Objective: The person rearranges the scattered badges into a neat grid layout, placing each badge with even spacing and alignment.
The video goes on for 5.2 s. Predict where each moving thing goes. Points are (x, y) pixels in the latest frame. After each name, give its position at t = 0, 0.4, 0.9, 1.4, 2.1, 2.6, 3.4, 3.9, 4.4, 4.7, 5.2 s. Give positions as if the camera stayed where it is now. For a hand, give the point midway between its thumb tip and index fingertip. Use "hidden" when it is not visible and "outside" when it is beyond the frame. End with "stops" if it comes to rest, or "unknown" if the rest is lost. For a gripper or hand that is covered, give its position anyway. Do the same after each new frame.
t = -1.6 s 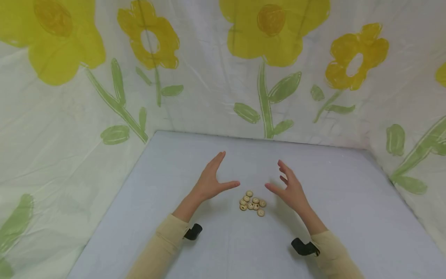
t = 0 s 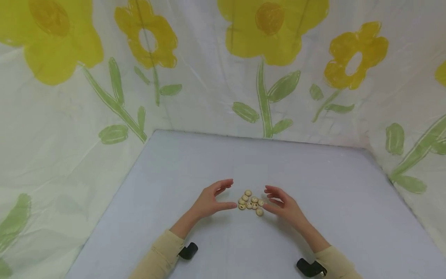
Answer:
round wooden badge: (259, 212) (259, 212) (259, 212) (259, 212) (259, 212) (260, 210) (260, 211) (259, 209) (259, 194) (257, 185) (250, 172)
left hand: (231, 193) (233, 199) (237, 204) (239, 208) (240, 207) (239, 204) (241, 201) (240, 200) stops
right hand: (263, 197) (262, 202) (259, 207) (258, 211) (257, 211) (257, 211) (258, 212) (256, 210) (256, 195) (255, 186) (247, 173)

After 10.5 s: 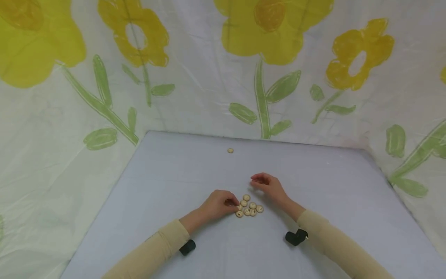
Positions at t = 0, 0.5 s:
right hand: (249, 181) (253, 191)

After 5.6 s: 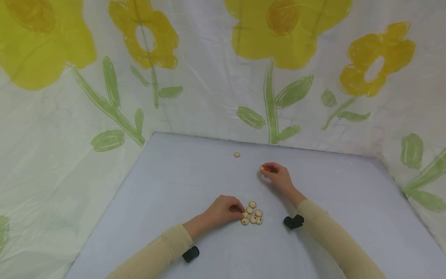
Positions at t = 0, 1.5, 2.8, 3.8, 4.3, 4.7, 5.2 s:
round wooden badge: (262, 169) (260, 158) stops
right hand: (259, 169) (258, 158) (257, 159) (260, 160) (261, 165) (261, 173) (261, 184)

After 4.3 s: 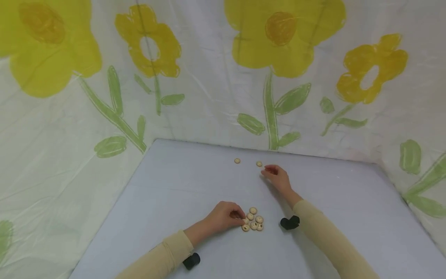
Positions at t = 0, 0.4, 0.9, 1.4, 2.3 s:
right hand: (262, 170) (262, 178) (261, 189) (259, 203) (259, 223)

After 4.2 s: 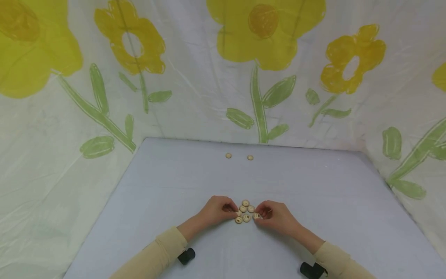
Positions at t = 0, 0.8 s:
round wooden badge with dark mark: (256, 216) (261, 203)
right hand: (253, 217) (258, 205)

